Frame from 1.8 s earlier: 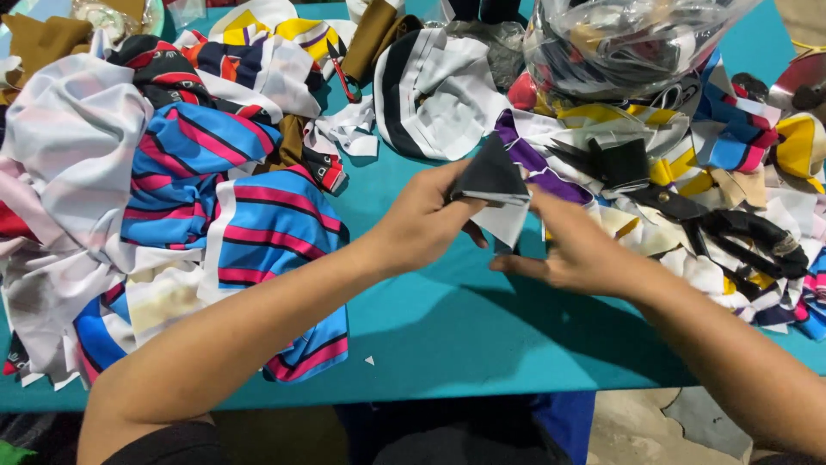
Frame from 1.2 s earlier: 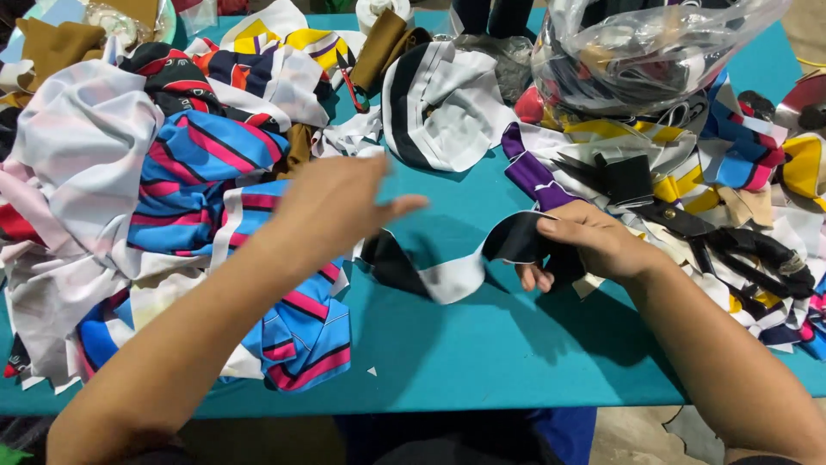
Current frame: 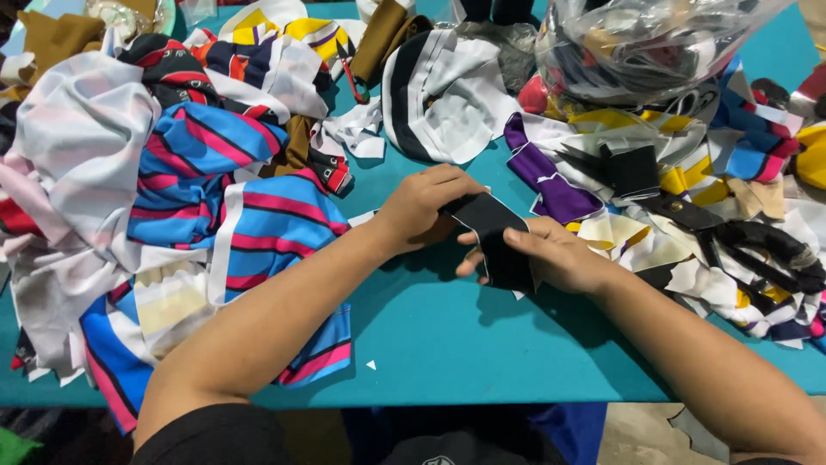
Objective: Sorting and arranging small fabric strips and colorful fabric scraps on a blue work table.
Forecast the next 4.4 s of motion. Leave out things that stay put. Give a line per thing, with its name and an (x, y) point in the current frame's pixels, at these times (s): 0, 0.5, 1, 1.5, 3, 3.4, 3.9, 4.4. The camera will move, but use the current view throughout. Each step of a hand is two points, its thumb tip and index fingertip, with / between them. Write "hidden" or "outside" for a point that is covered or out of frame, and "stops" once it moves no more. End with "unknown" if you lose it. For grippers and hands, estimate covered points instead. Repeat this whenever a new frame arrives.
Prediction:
long black and white fabric strip: (493, 232) (510, 224) (483, 213) (541, 207) (457, 246) (457, 243) (479, 234) (461, 251)
blue cloth with pink stripes: (277, 235) (277, 235) (277, 235) (277, 235) (280, 284) (268, 220) stops
left hand: (462, 199)/(486, 191) (474, 208)/(483, 200) (448, 162)/(461, 150) (530, 192)/(575, 153) (303, 270)/(308, 249) (357, 211)/(364, 180) (447, 234)/(442, 236) (403, 243)/(402, 214)
right hand: (503, 235)/(466, 246) (503, 256)/(490, 240) (505, 256)/(496, 265) (497, 260)/(496, 257) (511, 232)/(500, 231) (511, 227)/(500, 223) (518, 227)/(509, 211) (509, 238)/(497, 222)

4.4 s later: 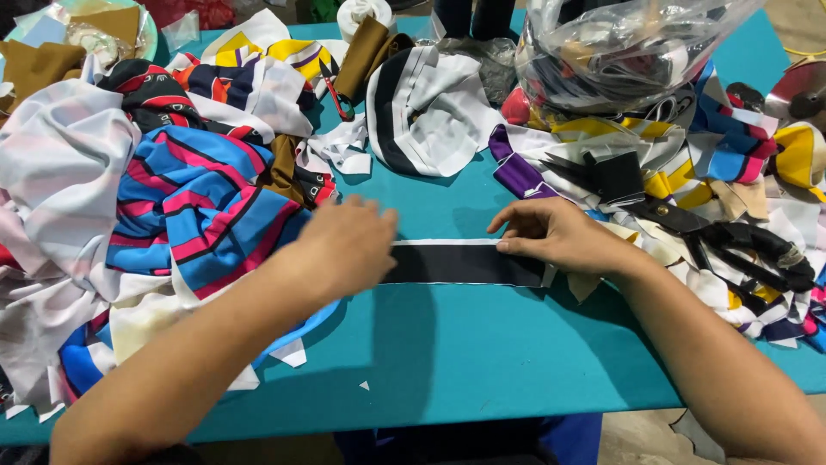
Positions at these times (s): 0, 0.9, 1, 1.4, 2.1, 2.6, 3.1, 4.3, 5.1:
long black and white fabric strip: (452, 262) (459, 257) (456, 259) (469, 253) (458, 241) (454, 235) (455, 241) (455, 248) (466, 236)
left hand: (393, 258)/(391, 228) (482, 260)/(477, 243) (478, 256)/(474, 247) (468, 227)/(480, 223) (481, 257)/(467, 231) (475, 240)/(459, 236) (480, 246)/(463, 243) (476, 237)/(465, 263) (479, 242)/(465, 259)
right hand: (499, 247)/(487, 232) (491, 245)/(485, 228) (489, 248)/(483, 227) (490, 249)/(482, 231) (486, 243)/(481, 234) (497, 220)/(503, 212) (500, 209)/(494, 206) (482, 234)/(473, 226) (513, 202)/(500, 199)

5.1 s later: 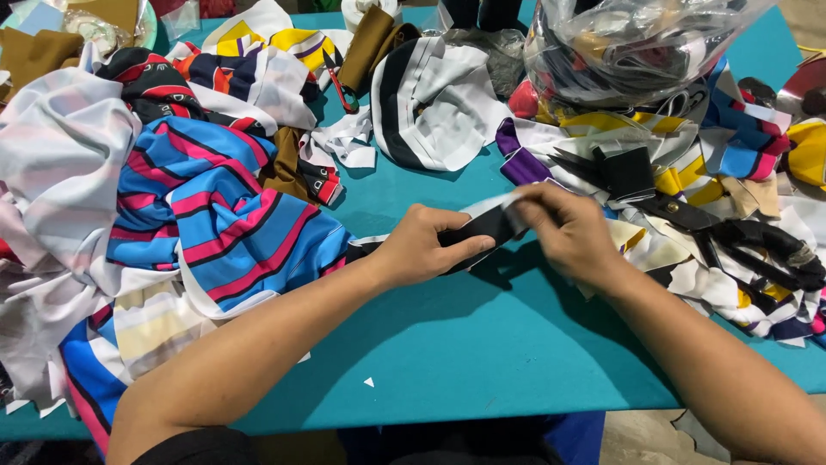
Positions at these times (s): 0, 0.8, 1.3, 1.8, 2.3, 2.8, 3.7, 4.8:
long black and white fabric strip: (475, 232) (503, 194) (465, 215) (467, 228) (472, 232) (476, 242) (471, 244) (480, 242)
blue cloth with pink stripes: (253, 245) (253, 245) (253, 245) (253, 245) (253, 245) (253, 245) (224, 239) (239, 243)
left hand: (489, 239)/(474, 256) (396, 243)/(419, 235) (367, 221)/(373, 219) (374, 226)/(368, 222) (379, 238)/(375, 217) (381, 250)/(382, 237) (353, 216)/(345, 208) (386, 246)/(387, 239)
right hand: (523, 199)/(510, 196) (623, 141)/(612, 123) (573, 198)/(563, 194) (581, 220)/(567, 193) (584, 212)/(575, 208) (581, 217)/(578, 213) (564, 233)/(567, 219) (588, 296)/(613, 230)

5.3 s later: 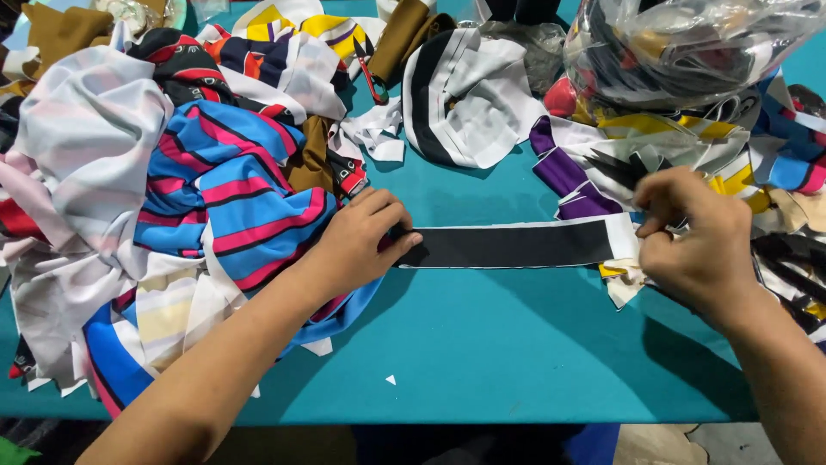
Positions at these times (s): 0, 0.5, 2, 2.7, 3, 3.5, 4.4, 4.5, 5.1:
long black and white fabric strip: (514, 245) (504, 246) (522, 249) (427, 273) (454, 264) (468, 260) (465, 265) (458, 268) (467, 264)
left hand: (419, 240)/(407, 230) (410, 242)/(399, 237) (419, 260)/(423, 232) (406, 257)/(403, 258) (401, 258)/(415, 253) (417, 259)/(422, 256) (417, 260)/(423, 260) (426, 273)/(429, 275) (415, 271)/(409, 282)
right hand: (667, 235)/(649, 214) (597, 220)/(593, 202) (634, 214)/(618, 199) (430, 248)/(415, 231) (485, 229)/(466, 208) (509, 229)/(500, 219) (489, 270)/(476, 226) (472, 302)/(451, 246) (511, 236)/(512, 217)

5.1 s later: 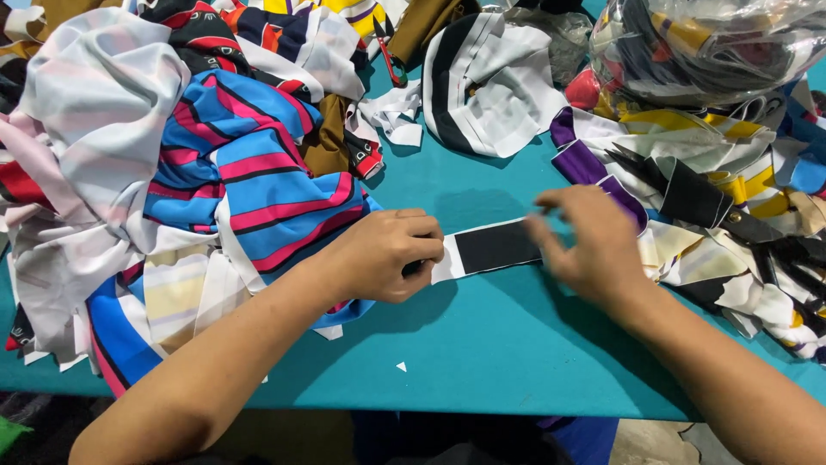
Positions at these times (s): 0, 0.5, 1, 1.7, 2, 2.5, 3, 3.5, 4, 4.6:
long black and white fabric strip: (488, 249) (486, 250) (485, 248) (508, 254) (538, 247) (541, 250) (514, 266) (504, 268) (514, 284) (516, 284)
left hand: (431, 256)/(425, 266) (432, 256)/(426, 263) (433, 259)/(436, 261) (451, 291)/(461, 282) (486, 302)/(500, 286) (521, 261)/(528, 247) (489, 274)/(496, 266) (473, 275)/(483, 261) (503, 293)/(504, 272) (503, 299)/(497, 289)
right hand: (529, 225)/(531, 206) (528, 238)/(529, 237) (535, 233)/(527, 232) (553, 223)/(546, 219) (573, 204)/(567, 200) (567, 203)/(561, 200) (529, 251)/(526, 250) (511, 281)/(505, 276) (524, 260)/(509, 252) (524, 263)/(505, 254)

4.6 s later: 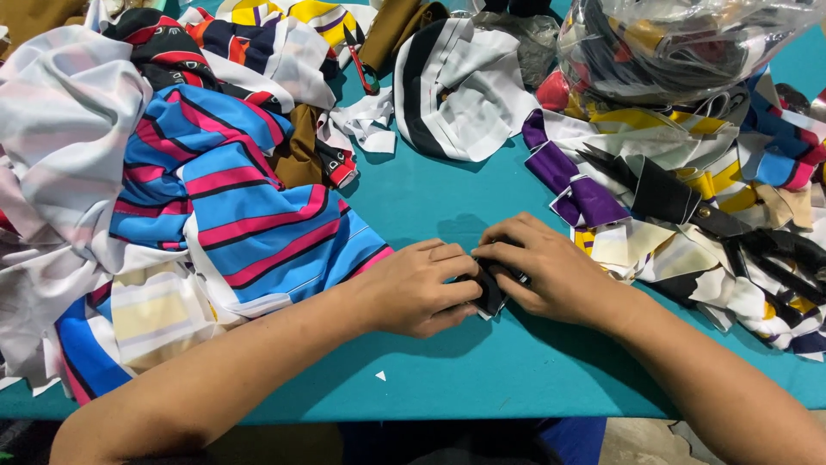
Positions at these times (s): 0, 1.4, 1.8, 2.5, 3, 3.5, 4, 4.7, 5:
long black and white fabric strip: (489, 289) (491, 289) (492, 283) (492, 275) (495, 269) (493, 271) (482, 273) stops
left hand: (476, 305)/(470, 295) (474, 282)/(467, 272) (471, 285)/(472, 281) (477, 294)/(471, 284) (468, 285)/(468, 285) (465, 286)/(470, 287) (472, 290)/(465, 294) (464, 287)/(478, 253) (465, 282)/(465, 267)
right hand: (496, 268)/(478, 260) (487, 310)/(472, 267) (502, 258)/(513, 257) (503, 253)/(499, 247) (505, 245)/(499, 237) (501, 252)/(497, 243) (491, 275)/(488, 267) (490, 293)/(489, 276) (492, 284)/(485, 273)

